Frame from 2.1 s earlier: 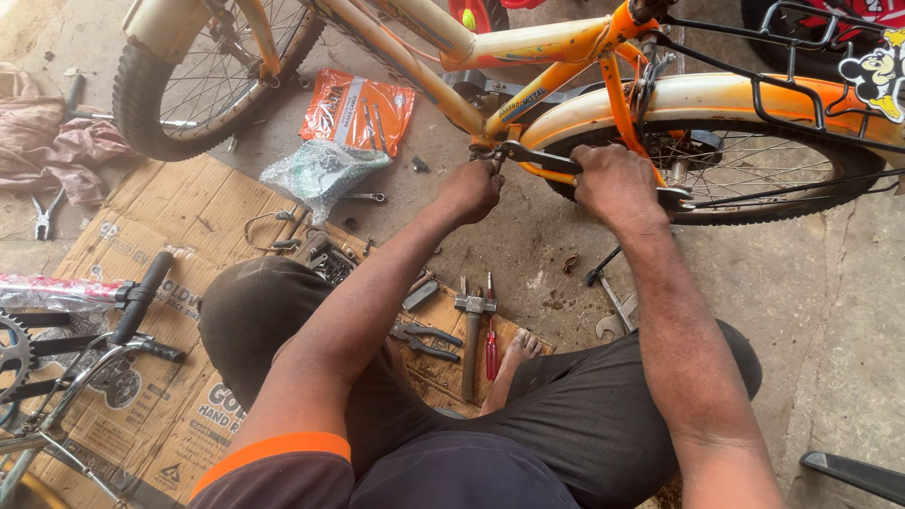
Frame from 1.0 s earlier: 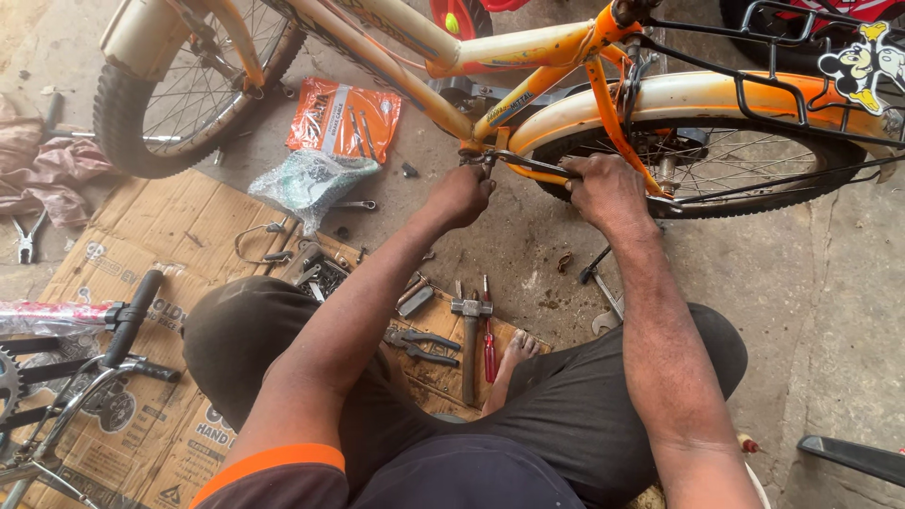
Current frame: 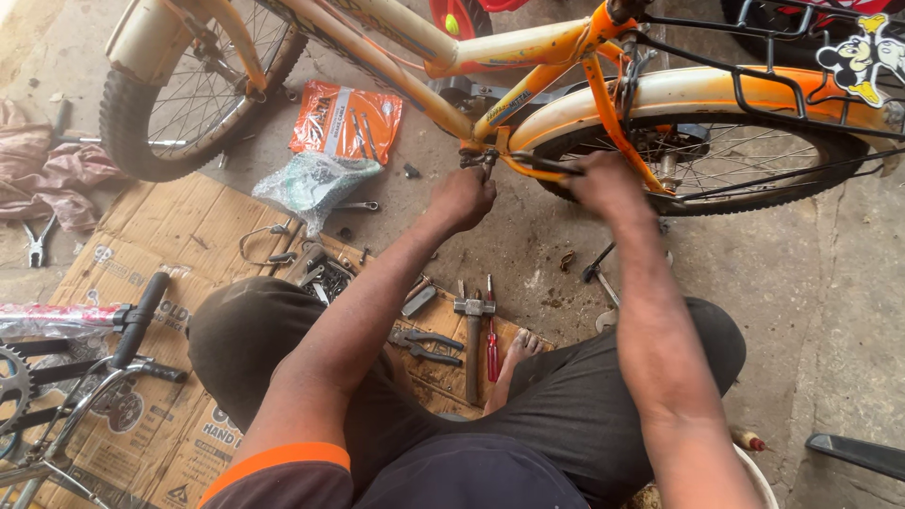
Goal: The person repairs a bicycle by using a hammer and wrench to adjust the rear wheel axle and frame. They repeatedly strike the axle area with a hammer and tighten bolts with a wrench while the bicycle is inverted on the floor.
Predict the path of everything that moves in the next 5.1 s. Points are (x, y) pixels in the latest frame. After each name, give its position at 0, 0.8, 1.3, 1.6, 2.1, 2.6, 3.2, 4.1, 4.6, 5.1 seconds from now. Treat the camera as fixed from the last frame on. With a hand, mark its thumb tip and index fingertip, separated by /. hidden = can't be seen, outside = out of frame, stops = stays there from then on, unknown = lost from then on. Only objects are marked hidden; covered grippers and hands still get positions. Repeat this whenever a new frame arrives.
orange and white bicycle: (512, 103) (516, 118) (512, 119) (519, 109) (545, 102) (541, 113) (519, 134) (523, 101) (521, 111) (528, 107)
long flat black wrench: (580, 171) (595, 203) (557, 203) (512, 178) (525, 149) (512, 155) (498, 169) (512, 150) (528, 155) (535, 153)
wooden-handled hammer: (474, 339) (474, 339) (474, 339) (474, 339) (474, 339) (474, 339) (474, 339) (474, 339) (477, 355) (479, 316)
left hand: (489, 185)/(481, 188) (533, 215)/(523, 217) (410, 193)/(406, 191) (433, 177)/(430, 178) (450, 164)/(452, 159) (448, 169)/(446, 157) (428, 182)/(428, 175) (437, 151)/(434, 131) (446, 156)/(452, 127) (452, 133)/(450, 139)
right hand: (557, 184)/(573, 184) (563, 214)/(571, 193) (537, 205)/(541, 200) (504, 182)/(505, 182) (508, 147)/(511, 147) (501, 160)/(509, 159) (492, 174)/(501, 177) (505, 148)/(506, 142) (450, 310)/(484, 285) (472, 305)/(501, 268)

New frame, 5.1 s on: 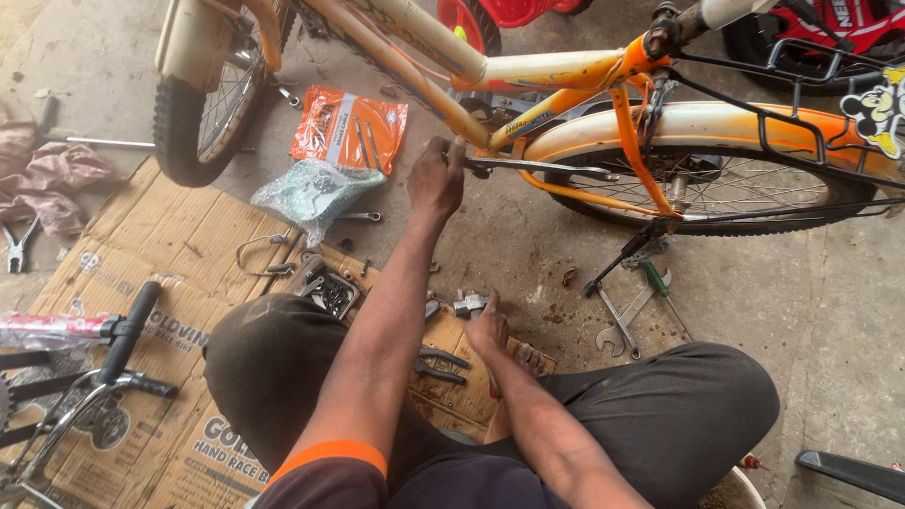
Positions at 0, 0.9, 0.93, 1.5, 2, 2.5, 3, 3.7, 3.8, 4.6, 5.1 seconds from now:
long flat black wrench: (537, 167) (538, 167) (535, 166) (524, 169) (514, 156) (534, 172) (523, 172) (535, 188) (534, 188) (505, 182) (497, 181)
wooden-handled hammer: (477, 328) (670, 223) (639, 220) (733, 233) (592, 237) (594, 255) (563, 218) (636, 226) (656, 249) (529, 230) (515, 236)
left hand: (455, 144)/(453, 150) (453, 143)/(453, 150) (455, 146)/(454, 149) (439, 134)/(440, 145) (441, 130)/(442, 140) (455, 133)/(455, 144) (463, 130)/(459, 142) (472, 132)/(467, 143) (473, 132)/(464, 145) (495, 146)/(475, 135) (495, 150)/(471, 139)
right hand: (469, 316)/(499, 279) (632, 256)/(665, 226) (621, 260)/(646, 224) (681, 280)/(726, 254) (578, 283)/(614, 226) (586, 313)/(617, 242) (553, 254)/(576, 210) (601, 267)/(618, 234) (593, 287)/(618, 258) (504, 241)/(505, 248) (482, 255)/(492, 251)

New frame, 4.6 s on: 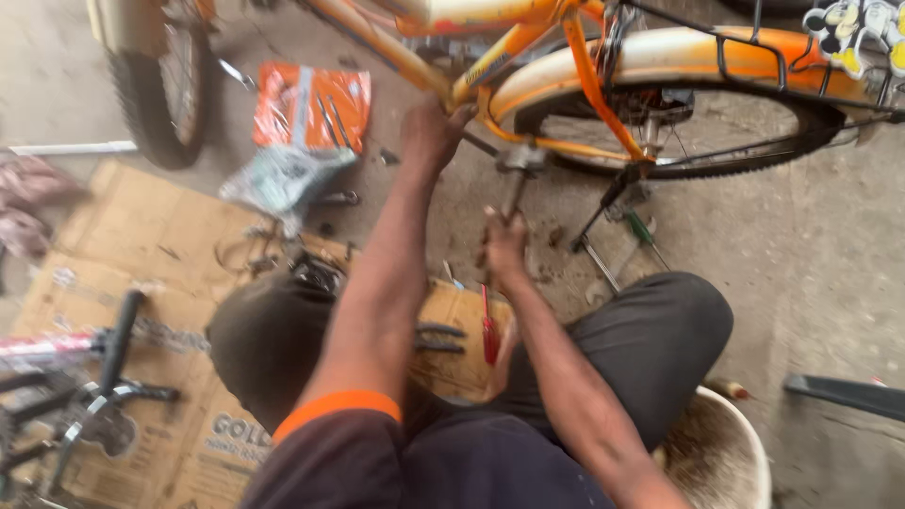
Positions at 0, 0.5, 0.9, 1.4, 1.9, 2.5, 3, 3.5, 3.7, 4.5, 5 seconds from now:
long flat black wrench: (484, 146) (475, 145) (481, 156) (468, 155) (457, 152) (448, 153) (439, 154) (435, 142) (432, 143) (539, 122) (546, 135)
wooden-handled hammer: (512, 192) (498, 200) (630, 204) (601, 206) (585, 210) (548, 214) (568, 221) (488, 227) (489, 246) stops
left hand: (469, 109)/(448, 99) (469, 113)/(444, 103) (468, 120)/(443, 109) (465, 123)/(442, 111) (460, 120)/(438, 113) (454, 116)/(435, 114) (453, 119)/(435, 117) (459, 121)/(429, 91) (455, 130)/(419, 94) (489, 146)/(490, 151) (511, 168)/(515, 171)
right hand: (489, 207)/(491, 213) (468, 223)/(477, 217) (555, 198)/(568, 199) (532, 207)/(555, 199) (538, 194)/(542, 199) (497, 185)/(498, 194) (547, 184)/(544, 189) (461, 227)/(486, 220) (455, 186)/(487, 161) (525, 124)/(525, 114) (551, 163)/(547, 143)

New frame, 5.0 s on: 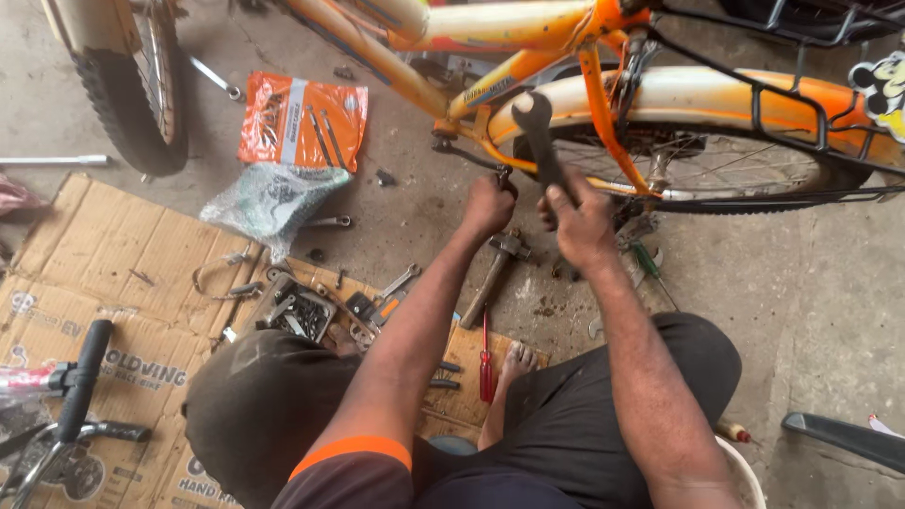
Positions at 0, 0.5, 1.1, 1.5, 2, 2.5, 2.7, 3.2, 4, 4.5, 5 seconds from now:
orange and white bicycle: (492, 88) (482, 86) (470, 86) (473, 121) (475, 113) (478, 102) (475, 108) (479, 116) (478, 129) (499, 117) (513, 117)
long flat black wrench: (547, 163) (577, 179) (719, 87) (731, 136) (715, 114) (731, 113) (747, 143) (745, 143) (773, 155) (579, 197) (510, 216)
left hand: (509, 191)/(513, 193) (503, 189)/(514, 192) (500, 187)/(505, 190) (509, 210)/(514, 214) (504, 209)/(511, 212) (498, 208)/(494, 205) (498, 213)/(498, 210) (514, 226)/(515, 226) (402, 200)/(394, 193) (408, 194)/(412, 185) (408, 175)/(406, 171)
right hand: (552, 192)/(548, 171) (572, 207)/(594, 197) (704, 107)/(721, 125) (696, 152)/(720, 178) (686, 131)/(707, 152) (700, 131)/(724, 149) (703, 143)/(726, 133) (714, 136)/(727, 132) (730, 147)/(744, 147) (556, 182)/(564, 175) (498, 218)/(495, 215)

